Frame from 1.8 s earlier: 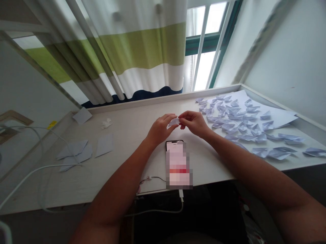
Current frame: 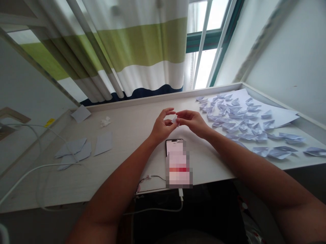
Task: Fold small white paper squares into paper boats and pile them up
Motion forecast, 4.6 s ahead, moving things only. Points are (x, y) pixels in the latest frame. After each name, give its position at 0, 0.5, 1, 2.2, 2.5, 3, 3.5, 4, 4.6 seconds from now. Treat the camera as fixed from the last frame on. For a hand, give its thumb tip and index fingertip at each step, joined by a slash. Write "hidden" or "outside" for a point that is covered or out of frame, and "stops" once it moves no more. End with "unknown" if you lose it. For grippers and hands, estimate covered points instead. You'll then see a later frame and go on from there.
left hand: (180, 124)/(175, 110) (176, 123)/(177, 117) (176, 118)/(175, 117) (176, 117)/(175, 117) (179, 119)/(176, 118) (179, 121)/(178, 122) (181, 121)/(176, 121) (177, 119)/(173, 119) (183, 120)/(178, 120)
right hand: (175, 121)/(175, 116) (176, 118)/(176, 116) (174, 122)/(172, 116) (178, 119)/(175, 115) (180, 122)/(174, 118) (183, 119)/(177, 115) (182, 118)/(178, 115) (177, 120)/(173, 118) (176, 115)/(177, 118)

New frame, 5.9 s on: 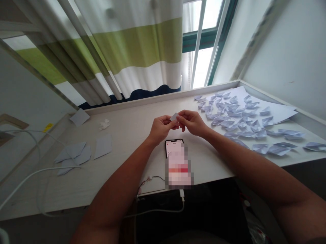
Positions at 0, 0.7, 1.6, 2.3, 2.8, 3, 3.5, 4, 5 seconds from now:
left hand: (182, 120)/(178, 122) (175, 116)/(173, 115) (177, 115)/(173, 116) (174, 115)/(172, 117) (175, 114)/(169, 113) (176, 116)/(170, 112) (176, 117)/(175, 118) (177, 117)/(172, 115) (178, 121)/(175, 117)

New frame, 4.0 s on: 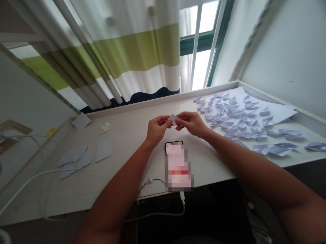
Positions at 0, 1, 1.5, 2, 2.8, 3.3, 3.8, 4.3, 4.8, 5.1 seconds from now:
small white folded paper boat: (173, 119) (175, 124) (177, 126) (175, 123) (175, 121) (173, 120) (172, 123) (173, 120) stops
left hand: (176, 120)/(171, 117) (177, 124)/(174, 119) (179, 128)/(176, 127) (179, 125)/(174, 124) (179, 122)/(175, 123) (178, 123)/(174, 119) (173, 121)/(172, 120) (177, 123)/(172, 117) (174, 118)/(172, 119) (175, 119)/(173, 117)
right hand: (174, 121)/(174, 120) (174, 121)/(175, 123) (173, 120)/(177, 127) (174, 119)/(173, 123) (170, 121)/(176, 120) (172, 120)/(171, 120) (171, 122)/(170, 122) (172, 120)/(174, 118) (173, 117)/(176, 119) (175, 115)/(178, 117)

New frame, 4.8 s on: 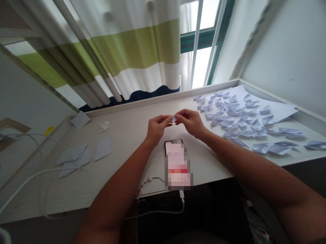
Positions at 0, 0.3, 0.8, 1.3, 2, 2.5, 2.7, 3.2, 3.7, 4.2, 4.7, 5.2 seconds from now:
small white folded paper boat: (173, 119) (174, 118) (174, 116) (173, 119) (173, 119) (173, 118) (173, 118) (174, 122) (174, 119) (176, 121) (175, 122) (175, 125)
left hand: (174, 117)/(172, 118) (174, 117)/(173, 116) (175, 119)/(169, 120) (175, 121)/(173, 122) (177, 122)/(172, 123) (177, 121)/(172, 122) (177, 120)/(170, 117) (177, 122)/(173, 123) (176, 119)/(175, 118) (176, 119)/(175, 120) (175, 122)/(175, 122) (176, 125)/(175, 126)
right hand: (173, 116)/(175, 118) (174, 114)/(177, 116) (176, 114)/(176, 113) (174, 123)/(172, 123) (174, 123)/(172, 123) (173, 121)/(175, 121) (174, 120)/(174, 115) (172, 122)/(176, 123) (174, 115)/(174, 117) (174, 117)/(170, 114) (172, 121)/(171, 119) (173, 124)/(171, 123)

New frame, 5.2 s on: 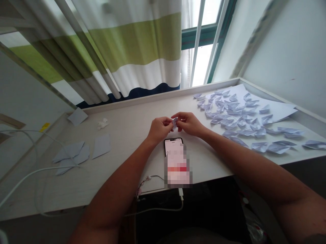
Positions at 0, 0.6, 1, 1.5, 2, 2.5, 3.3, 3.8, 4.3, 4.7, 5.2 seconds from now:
small white folded paper boat: (175, 123) (179, 119) (207, 93) (234, 89) hidden hidden hidden hidden hidden hidden hidden
white paper square: (101, 146) (101, 146) (101, 146) (101, 146) (101, 146) (101, 146) (110, 141) (108, 132) (135, 113) (168, 112) (170, 123)
left hand: (176, 123)/(175, 124) (181, 119)/(178, 122) (203, 99)/(203, 98) (226, 95)/(230, 91) (210, 89)/(212, 88) (90, 148)/(95, 144) (98, 146)/(102, 142) (101, 137)/(104, 134) (132, 111)/(133, 111) (164, 108)/(161, 110) (163, 114)/(167, 118)
right hand: (173, 122)/(171, 121) (180, 120)/(183, 124) (206, 101)/(210, 101) (229, 96)/(235, 95) (218, 88)/(219, 89) (109, 137)/(104, 137) (109, 138)/(107, 141) (103, 130)/(103, 132) (134, 108)/(133, 103) (168, 111)/(171, 112) (176, 117)/(172, 118)

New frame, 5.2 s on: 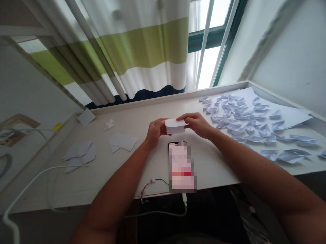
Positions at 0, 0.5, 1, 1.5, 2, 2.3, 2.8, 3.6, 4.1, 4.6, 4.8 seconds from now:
white paper square: (175, 126) (175, 127) (174, 122) (175, 126) (177, 129) (174, 125) (173, 119) (175, 125) (174, 129) stops
left hand: (168, 118)/(172, 121) (176, 128)/(173, 118) (173, 121)/(171, 125) (175, 125)/(170, 129) (179, 128)/(173, 134) (176, 124)/(171, 129) (174, 122)/(171, 124) (175, 125)/(173, 122) (176, 125)/(172, 129) stops
right hand: (181, 121)/(177, 121) (176, 121)/(178, 125) (175, 120)/(178, 123) (176, 120)/(176, 123) (177, 117)/(179, 123) (175, 122)/(178, 128) (175, 121)/(178, 125) (176, 119)/(174, 119) (173, 126)/(174, 127) stops

